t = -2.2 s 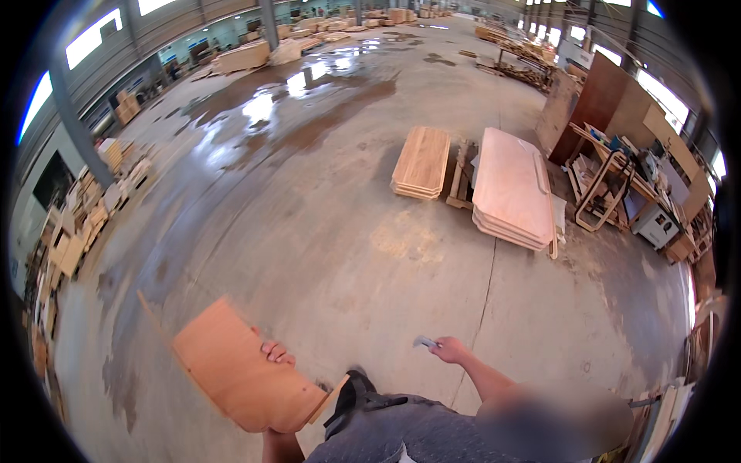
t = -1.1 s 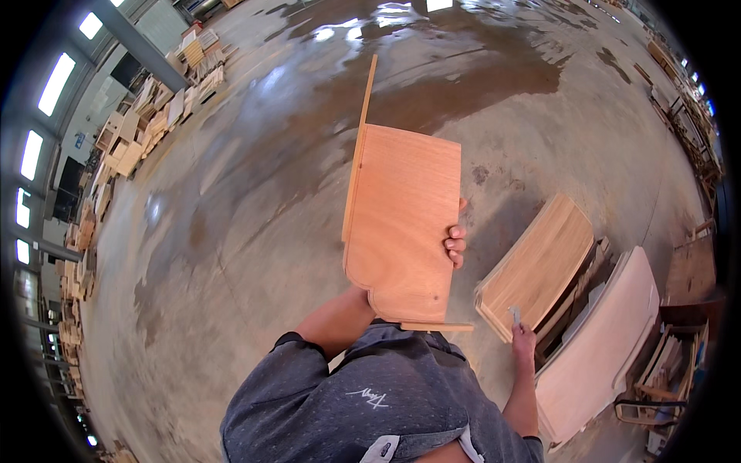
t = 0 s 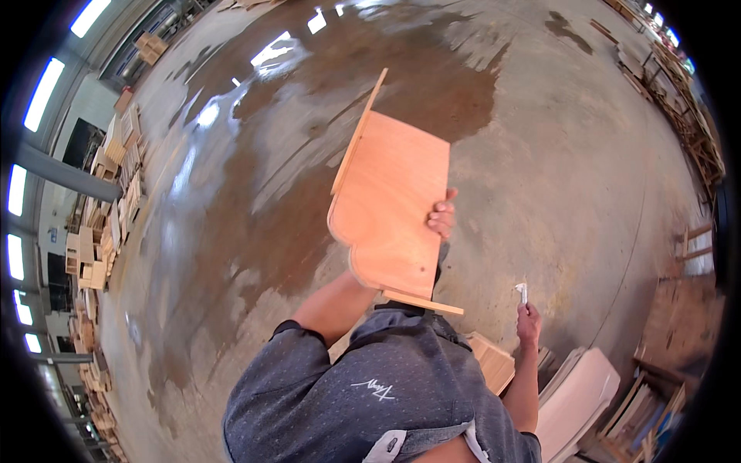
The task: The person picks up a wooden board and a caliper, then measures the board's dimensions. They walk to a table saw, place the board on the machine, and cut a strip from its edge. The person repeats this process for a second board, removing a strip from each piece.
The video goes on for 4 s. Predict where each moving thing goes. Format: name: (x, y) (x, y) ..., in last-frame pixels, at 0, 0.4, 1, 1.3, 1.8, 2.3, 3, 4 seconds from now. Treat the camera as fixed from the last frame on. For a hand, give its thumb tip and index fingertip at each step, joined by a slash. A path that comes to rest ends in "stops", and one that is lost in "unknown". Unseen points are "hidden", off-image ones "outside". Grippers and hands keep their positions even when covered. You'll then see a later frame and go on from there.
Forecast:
shaped wooden board with edge strips: (390, 206) (468, 102) (532, 22) (555, 14) (571, 3) (572, 0) outside outside
metal caliper: (523, 295) (532, 300) (592, 116) (591, 57) (588, 19) (588, 7) outside outside
left hand: (429, 190)/(455, 193) (505, 116)/(494, 115) (543, 32)/(555, 35) (564, 22)/(574, 28) (575, 7)/(583, 14) outside outside outside
right hand: (521, 305)/(519, 305) (531, 301)/(528, 310) (589, 115)/(591, 124) (587, 54)/(587, 56) (584, 15)/(581, 17) (584, 4)/(583, 6) outside outside

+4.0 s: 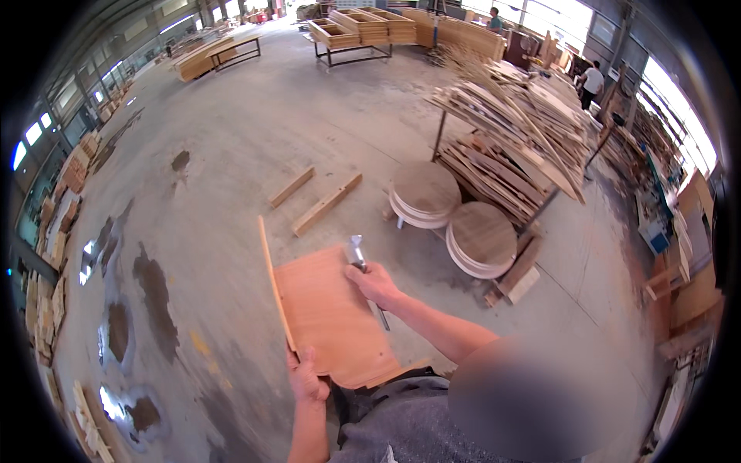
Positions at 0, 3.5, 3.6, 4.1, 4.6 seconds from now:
shaped wooden board with edge strips: (328, 316) (142, 140) (140, 137) (143, 125) (138, 121)
metal caliper: (359, 257) hidden (146, 62) (151, 79) (164, 99)
left hand: (313, 349)/(294, 329) (139, 140)/(139, 143) (137, 138)/(136, 139) (140, 125)/(140, 127) (137, 121)/(136, 123)

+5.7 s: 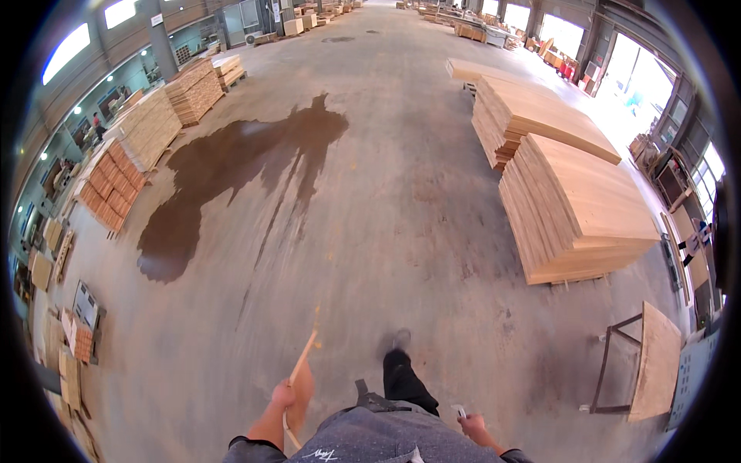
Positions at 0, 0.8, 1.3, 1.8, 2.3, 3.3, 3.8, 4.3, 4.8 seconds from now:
shaped wooden board with edge strips: (300, 391) (335, 218) (349, 141) (361, 112) (370, 79) (380, 54) (385, 49) (386, 41) (391, 39)
metal caliper: (462, 413) (439, 181) (444, 157) (421, 90) (434, 96) (421, 52) (417, 40) (422, 47) (419, 32)
left hand: (291, 391)/(288, 382) (329, 215)/(326, 215) (342, 139)/(339, 140) (358, 111)/(356, 113) (367, 78)/(364, 80) (380, 54)/(378, 55) (383, 47)/(382, 49) (384, 40)/(383, 41) (389, 37)/(388, 38)
right hand: (455, 417)/(459, 423) (440, 184)/(443, 187) (441, 157)/(444, 160) (421, 91)/(423, 93) (433, 95)/(436, 98) (427, 69)/(429, 71) (416, 40)/(417, 41) (422, 46)/(423, 48) (419, 32)/(420, 33)

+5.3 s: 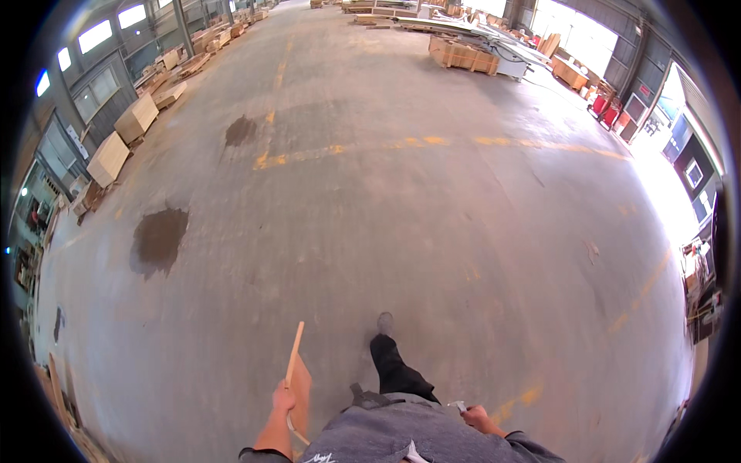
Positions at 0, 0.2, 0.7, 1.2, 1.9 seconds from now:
shaped wooden board with edge strips: (299, 387) (296, 336) (299, 261) (302, 157) (322, 106)
metal caliper: (461, 407) (450, 340) (406, 191) (413, 168) (394, 96)
left hand: (292, 391)/(287, 384) (290, 340)/(286, 334) (292, 248)/(291, 248) (298, 157)/(295, 157) (319, 103)/(318, 106)
right hand: (460, 411)/(462, 415) (452, 344)/(456, 350) (404, 186)/(408, 191) (414, 166)/(418, 171) (392, 95)/(398, 99)

